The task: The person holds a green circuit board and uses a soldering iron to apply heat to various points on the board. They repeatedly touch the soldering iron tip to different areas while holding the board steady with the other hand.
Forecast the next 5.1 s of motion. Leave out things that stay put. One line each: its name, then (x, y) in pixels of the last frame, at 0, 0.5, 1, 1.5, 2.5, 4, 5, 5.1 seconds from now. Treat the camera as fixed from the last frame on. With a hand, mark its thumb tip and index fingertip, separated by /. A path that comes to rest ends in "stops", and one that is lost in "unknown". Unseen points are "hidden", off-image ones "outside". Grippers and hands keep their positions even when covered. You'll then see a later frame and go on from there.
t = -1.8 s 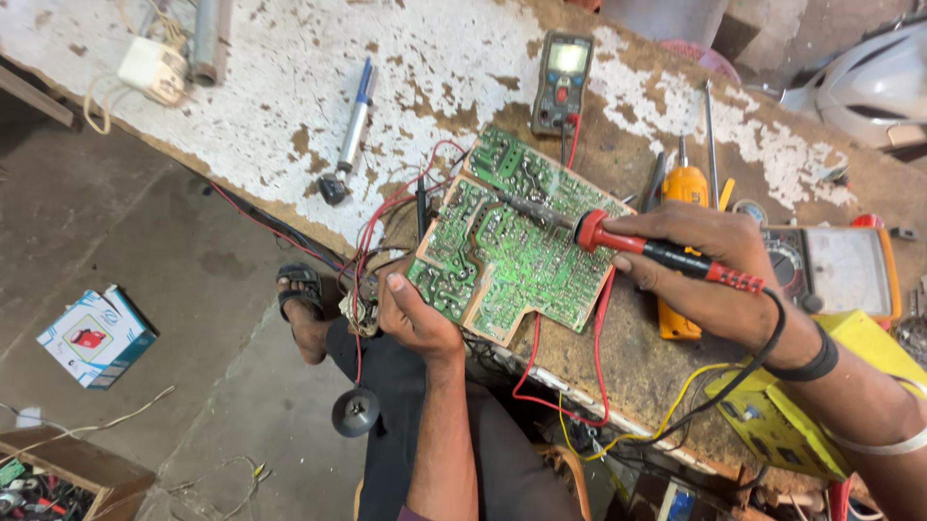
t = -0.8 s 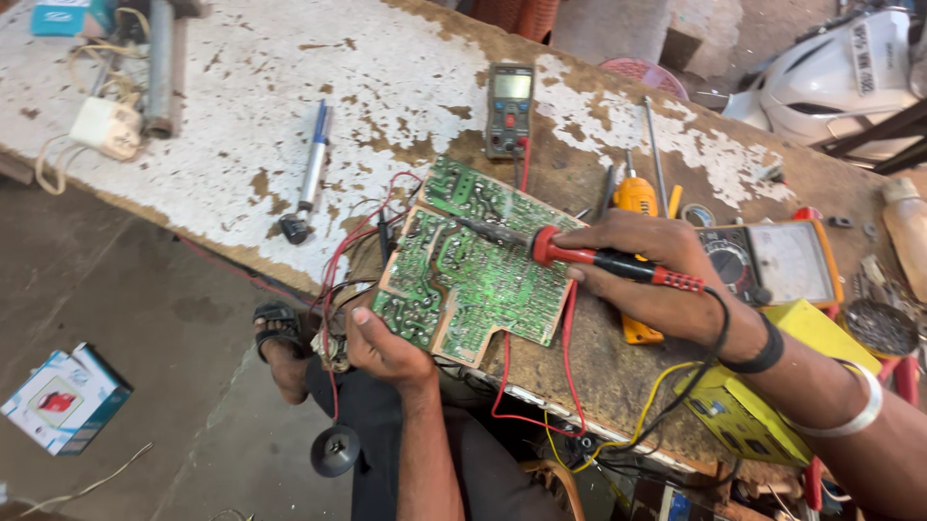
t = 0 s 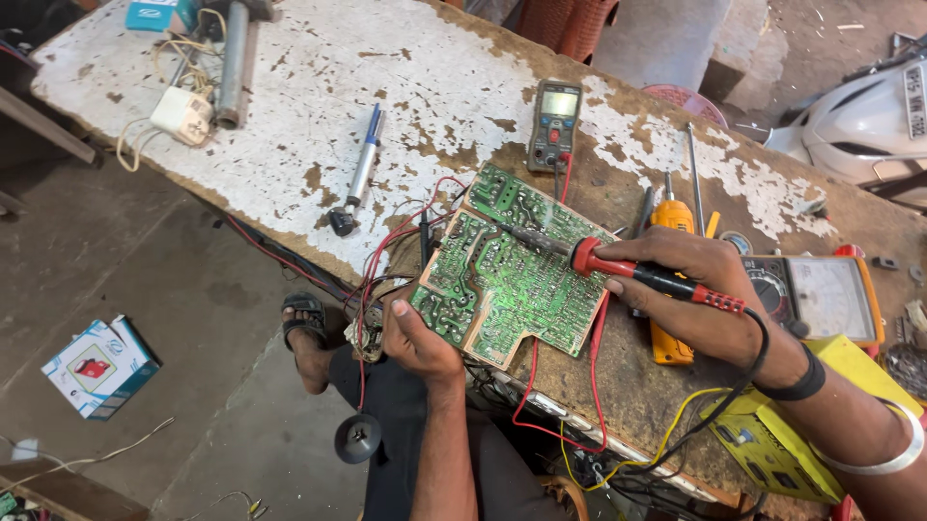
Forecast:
red and black soldering iron: (613, 265) (612, 263) (613, 263) (611, 265) (617, 262) (606, 249) stops
right hand: (620, 289)/(603, 251) (618, 286)/(606, 248) (617, 287)/(607, 251) (616, 291)/(604, 253) (619, 285)/(612, 250) (610, 276)/(605, 228) stops

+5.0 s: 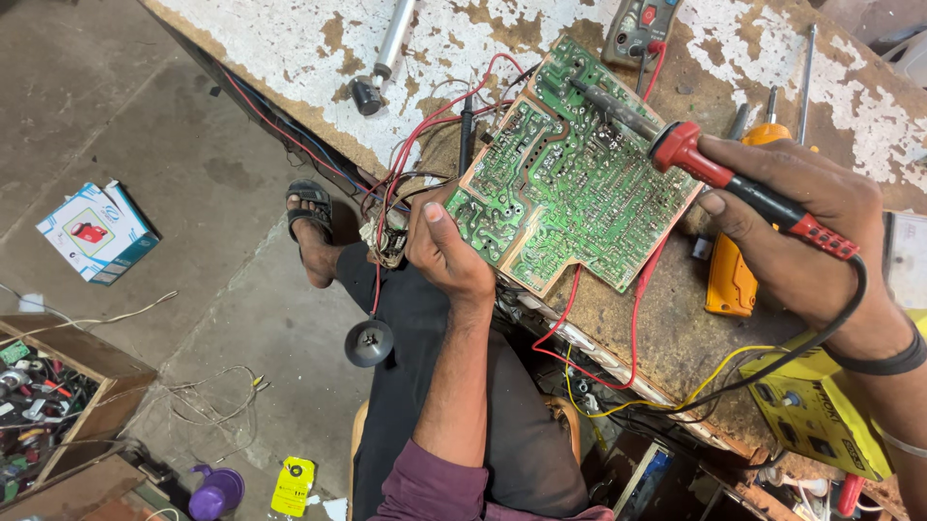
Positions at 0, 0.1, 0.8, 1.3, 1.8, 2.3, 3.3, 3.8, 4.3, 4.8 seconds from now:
red and black soldering iron: (707, 168) (704, 166) (709, 164) (710, 161) (709, 161) (712, 168) (724, 177) (745, 227) (745, 231) (738, 237)
left hand: (431, 204)/(465, 178) (432, 204)/(463, 180) (422, 199)/(443, 214) (425, 211)/(465, 185) (424, 206)/(467, 195) (424, 208)/(466, 190) (427, 204)/(468, 183) stops
right hand: (704, 200)/(712, 141) (701, 201)/(709, 142) (711, 205)/(709, 142) (702, 202)/(707, 133) (705, 203)/(709, 141) (709, 209)/(713, 144) (724, 208)/(726, 159) (765, 244)/(755, 225) (771, 249)/(754, 226) (769, 257)/(742, 226)

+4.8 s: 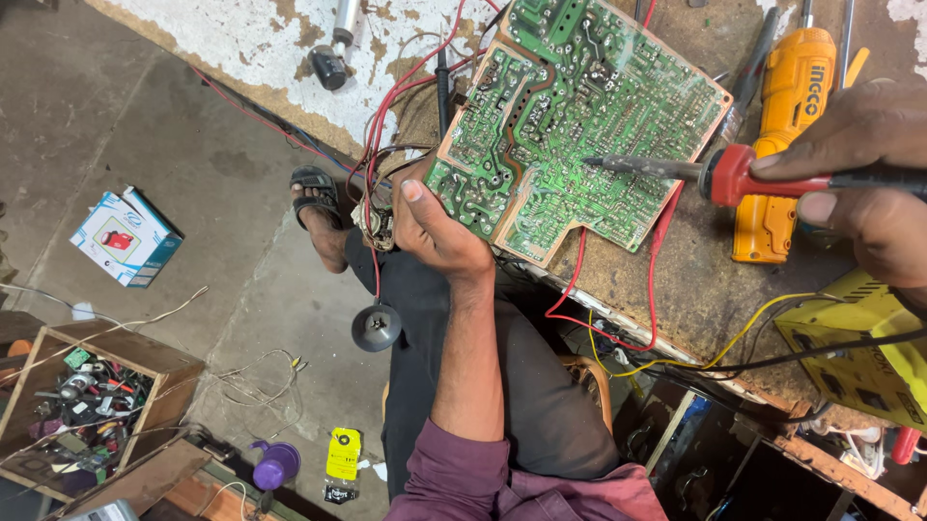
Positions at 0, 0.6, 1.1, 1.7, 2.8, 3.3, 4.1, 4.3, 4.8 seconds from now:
green circuit board: (575, 126) (576, 132) (575, 133) (577, 129) (577, 137) (573, 140) (554, 100) (541, 94) (552, 96)
red and black soldering iron: (771, 179) (748, 227) (753, 208) (785, 132) (773, 162) (753, 201) outside outside outside
left hand: (408, 184)/(452, 150) (409, 185)/(450, 152) (408, 186)/(449, 153) (406, 185)/(448, 155) (408, 188)/(450, 155) (412, 187)/(448, 182) (419, 155)/(436, 186) (417, 165)/(440, 178) (425, 158)/(447, 175)
right hand: (810, 199)/(774, 167) (778, 252)/(734, 224) (782, 228)/(749, 197) (846, 153)/(820, 139) (824, 153)/(788, 144) (774, 196)/(749, 175) outside outside outside

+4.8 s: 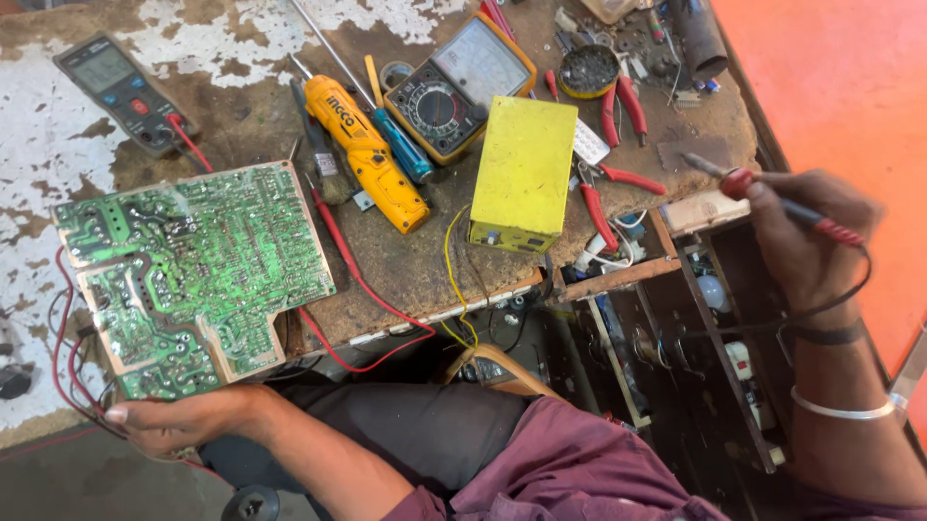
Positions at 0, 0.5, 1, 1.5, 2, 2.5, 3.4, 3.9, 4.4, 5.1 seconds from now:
green circuit board: (194, 269) (200, 282) (201, 286) (206, 278) (190, 290) (165, 300) (167, 305) stops
red and black soldering iron: (765, 195) (751, 205) (720, 205) (715, 138) (323, 129) (349, 104) (416, 107) (381, 168) (413, 162) (410, 196)
left hand: (110, 414)/(167, 393) (108, 427)/(173, 399) (103, 431)/(172, 414) (107, 423)/(170, 410) (96, 429)/(136, 385) (68, 457)/(102, 392) (67, 454)/(101, 385) (69, 455)/(99, 388) stops
right hand: (753, 185)/(754, 187) (742, 195)/(724, 200) (718, 197)/(703, 196) (705, 148)/(682, 154) (303, 97)/(309, 118) (347, 75)/(357, 110) (417, 108)/(424, 115) (395, 171)/(387, 151) (424, 163)/(416, 154) (413, 190)/(407, 178)

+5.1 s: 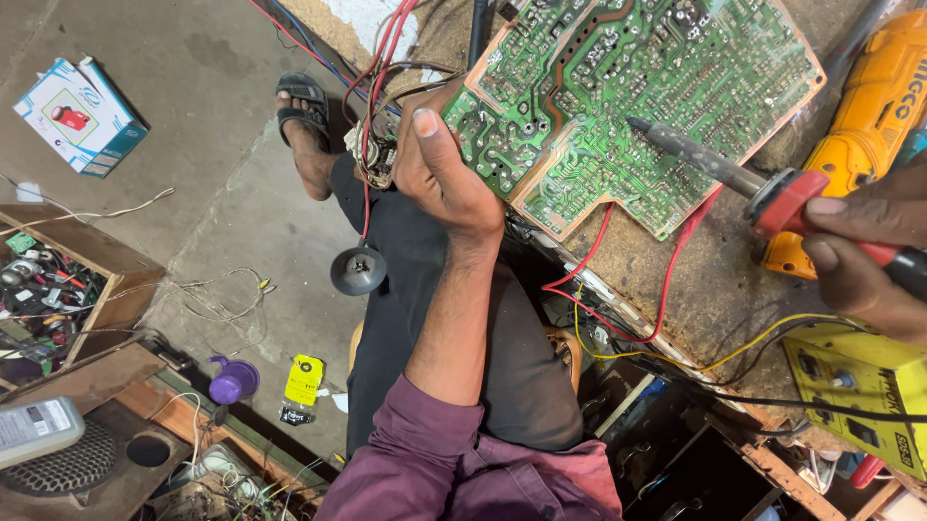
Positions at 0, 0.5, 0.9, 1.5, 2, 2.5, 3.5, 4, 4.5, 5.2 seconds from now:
red and black soldering iron: (820, 221) (828, 213) (799, 243) (822, 228) (804, 249) (823, 238) (828, 226) (834, 224) (817, 230) (818, 228)
right hand: (838, 223)/(846, 205) (838, 233)/(843, 213) (809, 256)/(813, 235) (827, 249)/(830, 226) (821, 260)/(821, 235) (832, 254)/(830, 228) (833, 249)/(829, 221) (831, 251)/(827, 222) (817, 246)/(815, 215) (820, 243)/(821, 211)

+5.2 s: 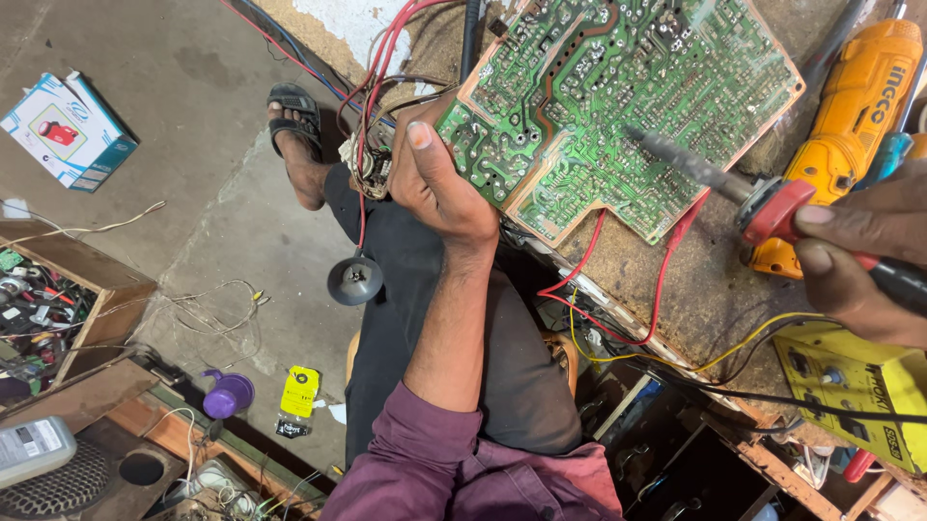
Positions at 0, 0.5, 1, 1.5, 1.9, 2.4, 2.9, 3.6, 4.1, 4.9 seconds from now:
red and black soldering iron: (808, 229) (813, 225) (826, 214) (810, 234) (755, 262) (813, 232) (840, 211) (847, 193) (837, 205) (838, 204)
right hand: (811, 244)/(811, 212) (808, 242)/(821, 214) (817, 239)/(826, 209) (810, 250)/(812, 220) (749, 297)/(745, 267) (764, 284)/(766, 240) (807, 261)/(822, 221) (817, 249)/(832, 212) stops

